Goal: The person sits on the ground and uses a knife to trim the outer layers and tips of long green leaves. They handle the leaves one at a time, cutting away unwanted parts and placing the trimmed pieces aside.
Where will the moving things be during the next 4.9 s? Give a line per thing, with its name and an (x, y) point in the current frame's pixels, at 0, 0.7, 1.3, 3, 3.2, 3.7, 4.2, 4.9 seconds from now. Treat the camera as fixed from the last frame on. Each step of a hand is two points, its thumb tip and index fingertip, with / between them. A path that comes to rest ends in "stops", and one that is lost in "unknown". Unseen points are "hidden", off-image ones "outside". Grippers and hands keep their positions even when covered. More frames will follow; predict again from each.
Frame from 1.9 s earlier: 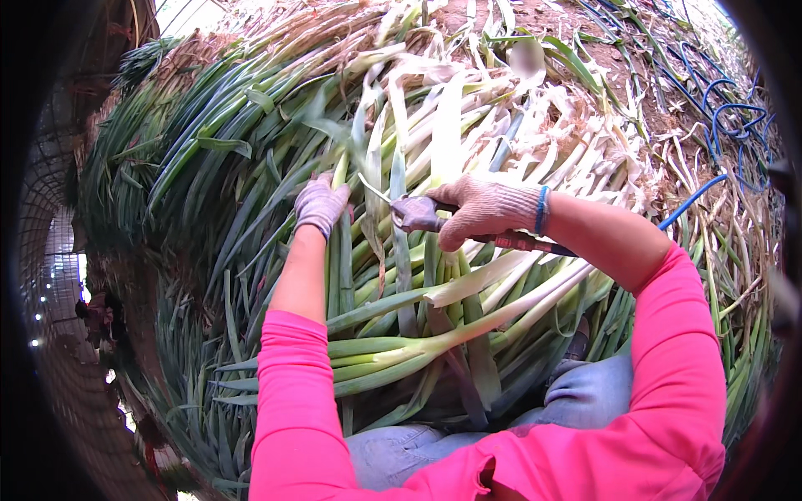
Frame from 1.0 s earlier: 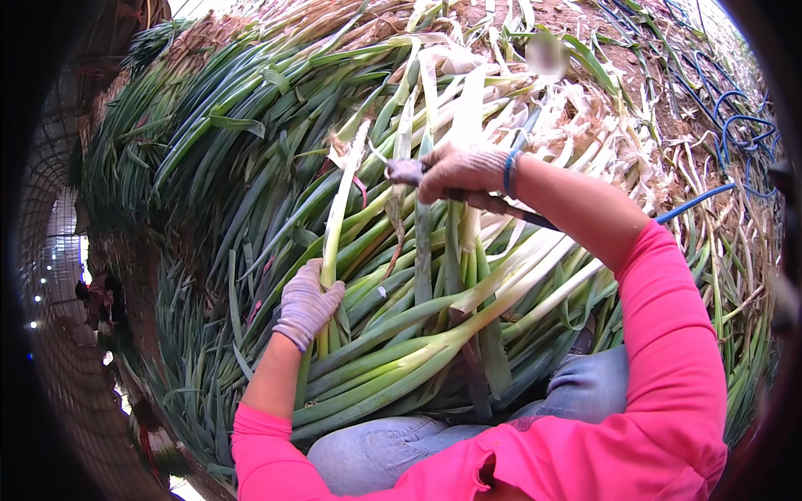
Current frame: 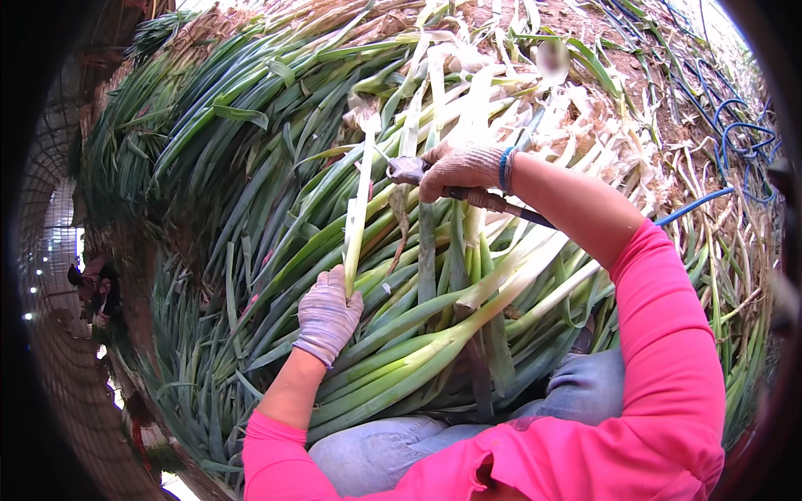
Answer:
air gun with blue hose: (414, 172) (554, 155) (643, 242) (643, 242) (643, 242) (643, 242) hidden hidden
slender green onion: (353, 244) (311, 209) (412, 131) hidden hidden hidden hidden hidden
bundle of peeled green onions: (470, 257) (470, 257) (470, 257) (498, 231) (501, 231) (481, 236) (497, 271) (606, 321)
left hand: (356, 295)/(339, 268) (314, 261)/(306, 238) (400, 145)/(369, 120) (462, 181)/(453, 181) (469, 185)/(447, 155) (445, 119)/(449, 143) (468, 152)/(472, 169) outside/(334, 408)
right hand: (428, 189)/(436, 185) (563, 174)/(564, 169) (622, 285)/(627, 269) (570, 243)/(560, 233) (577, 234)/(565, 230) (559, 213)/(545, 213) (571, 223)/(555, 223) (612, 392)/(587, 396)

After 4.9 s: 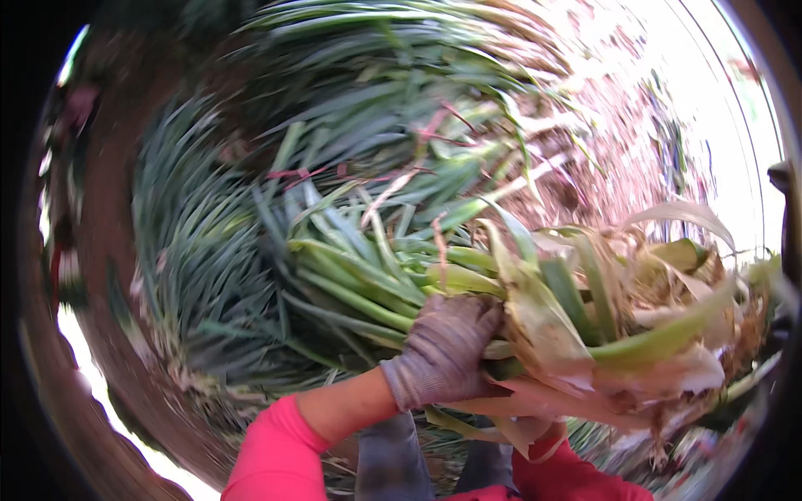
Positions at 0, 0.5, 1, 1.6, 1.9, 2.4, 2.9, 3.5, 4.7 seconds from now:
bundle of peeled green onions: (526, 319) (358, 37) (183, 289) (232, 274) stops
long white-stemmed green onion: hidden hidden (175, 402) (252, 348) (221, 372) (154, 404) hidden hidden hidden
pale-stemmed green onion: (495, 197) hidden hidden hidden hidden hidden hidden hidden (487, 158)
left hand: (500, 387)/(494, 306) (100, 405)/(82, 320) (159, 424)/(168, 418) (271, 330)/(280, 335) (257, 360)/(266, 359) (188, 402)/(190, 398) (189, 383)/(189, 370) (350, 391)/(352, 327) (472, 175)/(475, 167)
right hand: (520, 357)/(505, 353) (113, 92)/(173, 112) (78, 337)/(79, 309) (421, 236)/(439, 231) (456, 279)/(465, 283) (372, 271)/(385, 276) (425, 259)/(434, 261) (574, 203)/(576, 214) (574, 233)/(590, 226)

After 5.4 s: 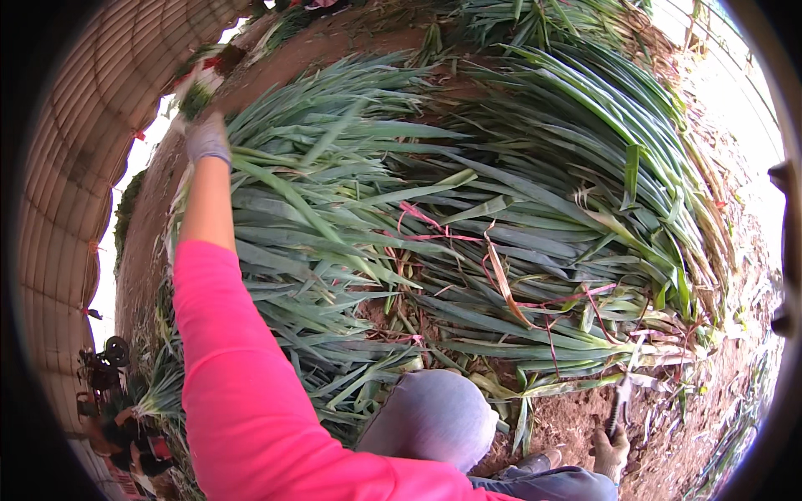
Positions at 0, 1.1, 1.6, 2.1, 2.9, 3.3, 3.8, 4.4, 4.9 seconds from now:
air gun with blue hose: (619, 403) (603, 424) (608, 428) (575, 432) (645, 396) (676, 395) (593, 438) (673, 391) (622, 435)
bunch of unpeeled green onions with red string: (564, 332) (580, 319) (592, 348) (669, 380) stops
long leafy green onion: hidden hidden hidden (618, 381) (626, 378) (633, 389) (638, 398) (649, 414) (659, 434)
left hand: (234, 107)/(218, 111) (516, 228)/(501, 205) (514, 358)/(508, 344) (579, 299)/(596, 285) (607, 377)/(615, 353) (604, 384)/(613, 358) (600, 386)/(622, 352) (598, 391)/(617, 365) (593, 407)/(605, 392)
right hand: (604, 430)/(609, 424) (582, 443)/(614, 423) (586, 442)/(616, 431) (560, 454)/(588, 434) (628, 415)/(642, 409) (657, 404)/(666, 403) (577, 457)/(595, 443) (660, 399)/(663, 401) (605, 446)/(628, 435)

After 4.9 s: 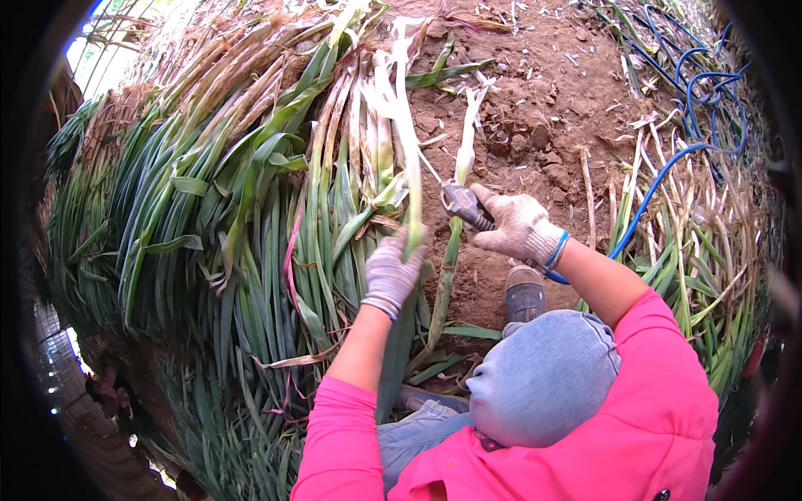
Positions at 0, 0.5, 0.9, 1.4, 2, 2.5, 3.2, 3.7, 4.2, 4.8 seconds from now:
air gun with blue hose: (465, 205) (445, 211) (442, 234) (413, 122) (437, 263) (419, 175) (437, 237) (429, 212) (435, 215) (424, 130)
long leafy green onion: (414, 225) (464, 306) stops
thick green onion: hidden (380, 186) (380, 193) (379, 186) (404, 204) (398, 197) stops
straight green onion: hidden hidden hidden hidden hidden (366, 203) (376, 216) (378, 219) (384, 220) (409, 238)
left hand: (424, 250)/(409, 228) (387, 240)/(370, 220) (382, 231)/(357, 229) (386, 243)/(360, 230) (444, 262)/(444, 257) (373, 229)/(353, 209) (391, 236)/(356, 214) (398, 239)/(361, 218) (401, 239)/(365, 216) (423, 255)/(399, 240)
right hand: (474, 239)/(472, 188) (461, 254)/(456, 198) (463, 262)/(457, 220) (425, 150)/(433, 120) (465, 288)/(453, 242) (436, 213)/(439, 174) (459, 274)/(450, 234) (451, 253)/(453, 218) (452, 254)/(447, 204) (434, 161)/(446, 140)

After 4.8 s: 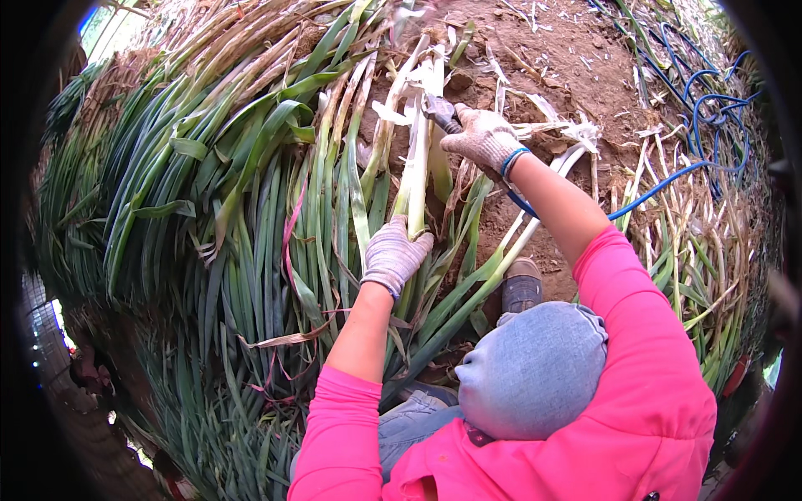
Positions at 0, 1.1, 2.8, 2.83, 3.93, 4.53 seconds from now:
air gun with blue hose: (441, 114) (460, 222) (428, 188) (428, 216) (400, 208) (412, 71)
straight green onion: (415, 219) (387, 204) (384, 224) stops
thin green onion: hidden (347, 170) (332, 186) (335, 186) (337, 164) (338, 160)
left hand: (427, 238)/(403, 222) (398, 231)/(373, 209) (367, 214)/(348, 204) (367, 213)/(348, 204) (343, 192)/(320, 166) (340, 187)/(313, 160)
right hand: (448, 145)/(461, 127) (476, 258)/(477, 204) (447, 213)/(441, 181) (450, 246)/(441, 209) (420, 236)/(420, 208) (415, 100)/(422, 81)

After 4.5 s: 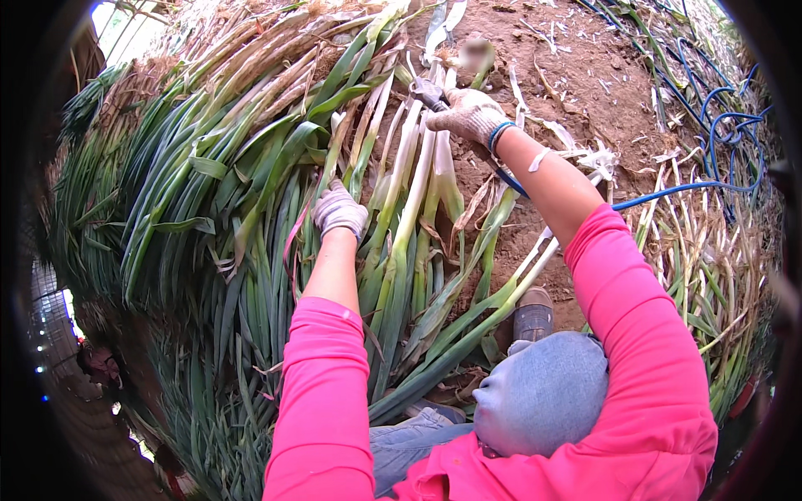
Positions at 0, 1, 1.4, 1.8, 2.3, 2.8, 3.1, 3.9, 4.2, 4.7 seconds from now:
air gun with blue hose: (429, 95) (429, 141) (426, 231) (421, 128) (402, 241) (399, 118) (412, 114) (395, 251) (389, 178) (403, 257)
thin green onion: (355, 182) (370, 207) (367, 198) (369, 202) hidden hidden hidden hidden hidden hidden
pink-skinned green onion: hidden (336, 183) (336, 183) (336, 183) (331, 193) (331, 182) (347, 190) (333, 205) stops
left hand: (356, 209)/(330, 180) (386, 232)/(364, 214) (389, 228)/(351, 207) (383, 230)/(352, 212) (382, 234)/(365, 215) (342, 209)/(313, 188) (357, 216)/(329, 197) (339, 229)/(328, 215) (345, 233)/(325, 218) (344, 235)/(312, 225)
right hand: (431, 125)/(438, 105) (436, 173)/(440, 151) (449, 266)/(442, 226) (429, 159)/(435, 135) (427, 266)/(418, 237) (406, 151)/(416, 131) (417, 142)/(425, 128) (420, 273)/(407, 241) (407, 215)/(404, 189) (427, 288)/(407, 246)

